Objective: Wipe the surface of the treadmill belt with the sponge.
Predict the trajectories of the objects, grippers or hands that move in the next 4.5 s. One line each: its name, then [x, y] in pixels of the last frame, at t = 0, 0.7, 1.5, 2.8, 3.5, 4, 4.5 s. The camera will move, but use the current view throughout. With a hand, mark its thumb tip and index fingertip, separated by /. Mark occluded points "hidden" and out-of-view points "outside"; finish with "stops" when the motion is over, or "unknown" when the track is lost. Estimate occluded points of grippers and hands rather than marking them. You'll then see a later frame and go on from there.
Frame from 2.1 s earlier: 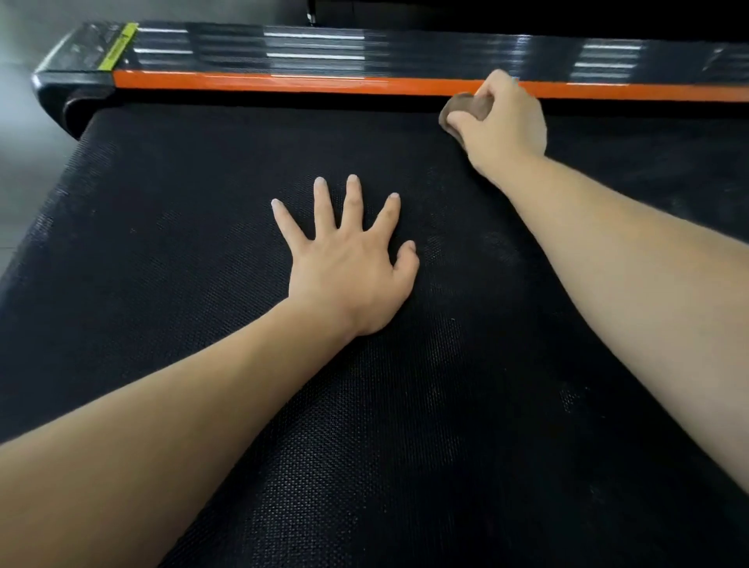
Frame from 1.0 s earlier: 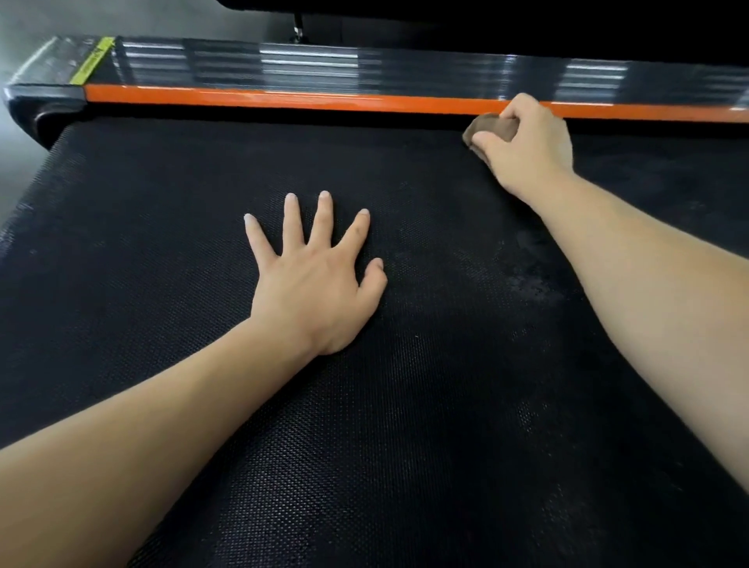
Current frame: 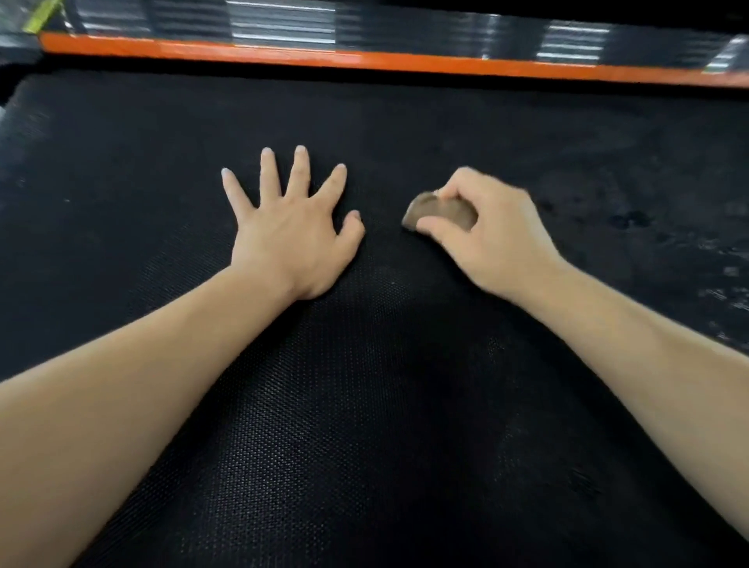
brown sponge: [440, 212] [478, 203] [516, 286] [594, 508] [612, 282] [580, 246] [549, 259]
left hand: [352, 212]/[337, 163] [352, 213]/[335, 173] [393, 331]/[373, 263] [452, 327]/[434, 274] [450, 326]/[436, 272] [474, 320]/[453, 261] [472, 317]/[453, 258]
right hand: [422, 222]/[444, 213] [464, 209]/[488, 212] [496, 293]/[525, 294] [568, 524]/[597, 494] [595, 289]/[621, 285] [566, 256]/[584, 248] [541, 265]/[559, 254]

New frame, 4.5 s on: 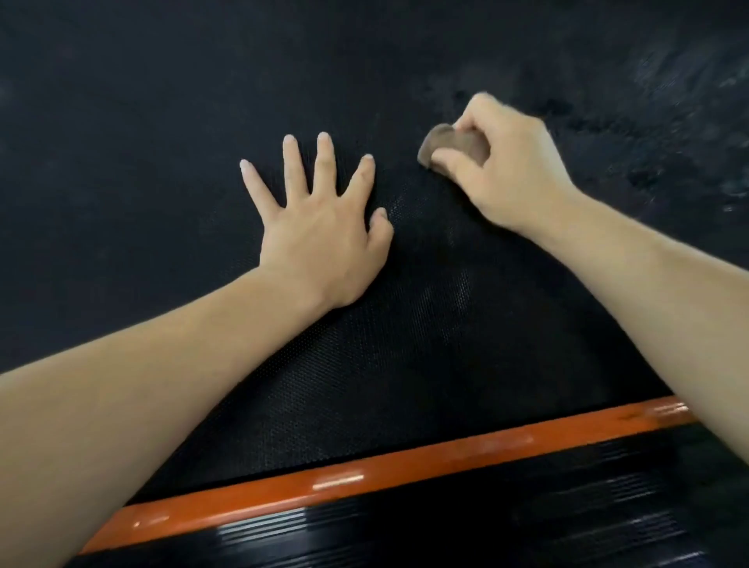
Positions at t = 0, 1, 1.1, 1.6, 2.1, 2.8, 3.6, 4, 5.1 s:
brown sponge: [453, 146] [465, 51] [465, 30] [443, 16] [429, 21] outside [477, 33] [493, 65] [541, 104]
left hand: [378, 207]/[362, 153] [414, 126]/[394, 83] [413, 123]/[395, 80] [418, 118]/[397, 72] [422, 117]/[399, 72] [422, 119]/[400, 70] [424, 118]/[398, 74] [421, 119]/[396, 76] [414, 127]/[396, 89]
right hand: [444, 152]/[464, 142] [451, 61]/[473, 49] [454, 36]/[478, 25] [430, 29]/[448, 18] [416, 33]/[432, 15] [445, 0]/outside [466, 45]/[485, 39] [480, 79]/[501, 73] [531, 107]/[556, 103]

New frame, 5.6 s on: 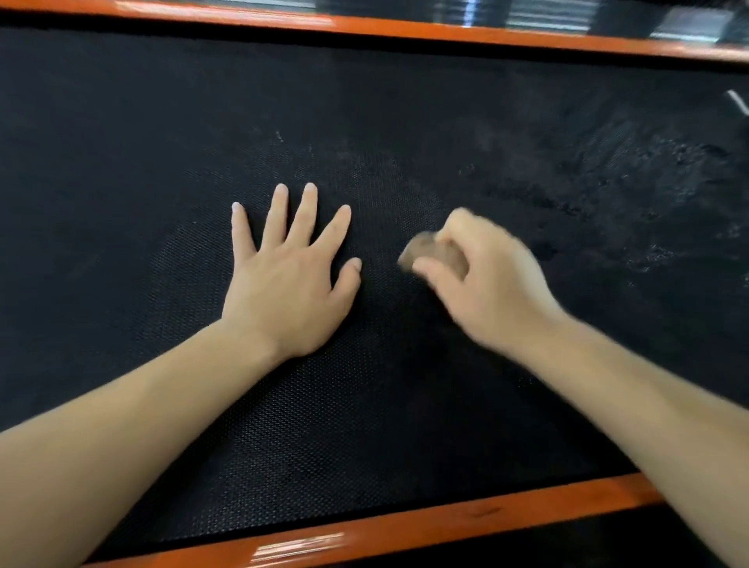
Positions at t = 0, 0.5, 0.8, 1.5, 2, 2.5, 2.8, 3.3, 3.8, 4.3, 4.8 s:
brown sponge: [433, 254] [443, 388] [478, 389] [519, 312] [497, 225] [473, 227] [488, 153] [460, 126] [448, 131] [454, 91] [489, 49]
left hand: [355, 258]/[342, 206] [354, 261]/[338, 208] [351, 259]/[338, 208] [382, 238]/[365, 196] [390, 235]/[374, 195] [389, 220]/[370, 180] [394, 206]/[378, 163] [397, 204]/[379, 159] [403, 203]/[382, 159] [448, 180]/[423, 138] [450, 178]/[423, 134]
right hand: [420, 262]/[450, 260] [422, 397]/[450, 381] [462, 399]/[487, 383] [505, 322]/[530, 314] [484, 229]/[512, 229] [459, 236]/[481, 227] [474, 158]/[496, 153] [444, 137]/[464, 132] [434, 143]/[449, 132] [440, 102]/[455, 87] [479, 57]/[495, 42]

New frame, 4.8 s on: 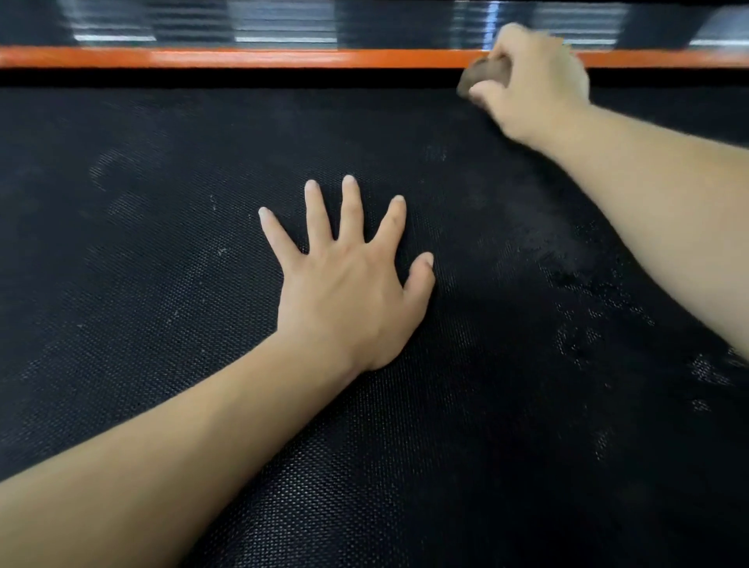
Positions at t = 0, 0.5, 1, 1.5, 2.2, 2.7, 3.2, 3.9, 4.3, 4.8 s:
brown sponge: [485, 77] [516, 85] [496, 156] [509, 248] [525, 241] [532, 371] [570, 468] outside outside [739, 567]
left hand: [427, 252]/[395, 190] [426, 253]/[395, 192] [426, 252]/[396, 193] [422, 252]/[394, 194] [416, 252]/[395, 207] [452, 368]/[434, 292] [452, 370]/[433, 290] [444, 364]/[431, 292] [466, 358]/[449, 291] [517, 374]/[490, 295]
right hand: [472, 88]/[491, 69] [506, 92]/[527, 82] [479, 171]/[500, 158] [485, 261]/[507, 244] [510, 250]/[536, 238] [512, 383]/[545, 365] [549, 500]/[573, 465] outside outside outside/[719, 537]

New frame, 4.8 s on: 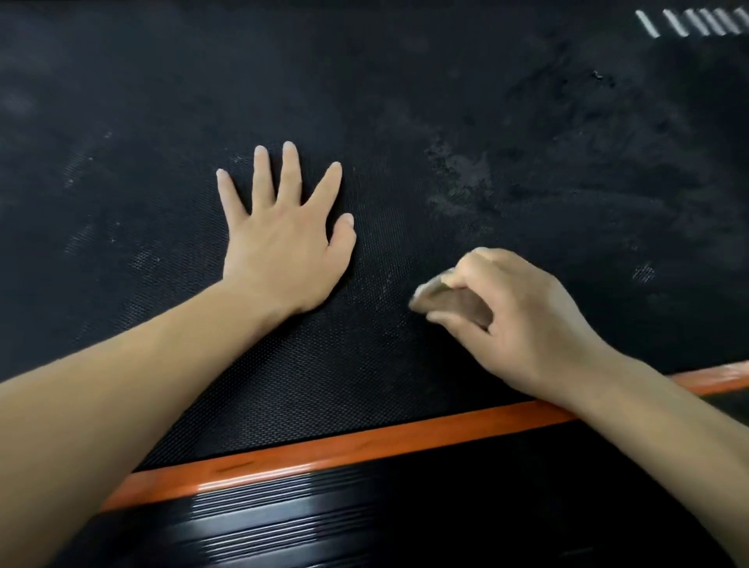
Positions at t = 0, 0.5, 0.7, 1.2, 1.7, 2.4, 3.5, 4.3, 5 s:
brown sponge: [452, 302] [423, 216] [447, 146] [422, 147] [419, 112] [393, 65] outside [467, 19] [486, 106]
left hand: [343, 215]/[330, 162] [345, 215]/[330, 162] [344, 216]/[333, 167] [355, 160]/[342, 117] [363, 148]/[344, 104] [372, 114]/[350, 73] stops
right hand: [433, 311]/[452, 293] [410, 221]/[437, 216] [431, 156]/[457, 147] [409, 159]/[432, 148] [406, 121]/[428, 110] [384, 73]/[400, 64] outside [457, 25]/[476, 22] [476, 112]/[499, 112]

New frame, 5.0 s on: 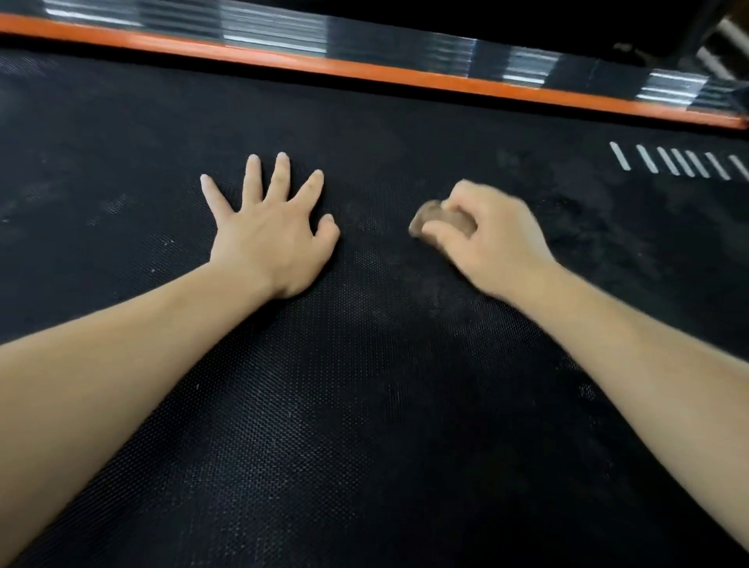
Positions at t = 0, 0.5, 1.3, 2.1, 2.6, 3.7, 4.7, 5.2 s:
brown sponge: [442, 220] [476, 235] [483, 421] [548, 482] [549, 291] [487, 249] [521, 122] [499, 107]
left hand: [326, 214]/[314, 169] [335, 232]/[328, 197] [381, 315]/[375, 258] [410, 288]/[398, 240] [413, 295]/[401, 242] [427, 297]/[406, 242] [445, 245]/[424, 196] [446, 246]/[426, 196]
right hand: [432, 225]/[456, 227] [461, 237]/[487, 242] [468, 429]/[492, 414] [527, 493]/[539, 468] [530, 293]/[559, 299] [470, 258]/[493, 246] [506, 127]/[526, 121] [489, 110]/[507, 105]

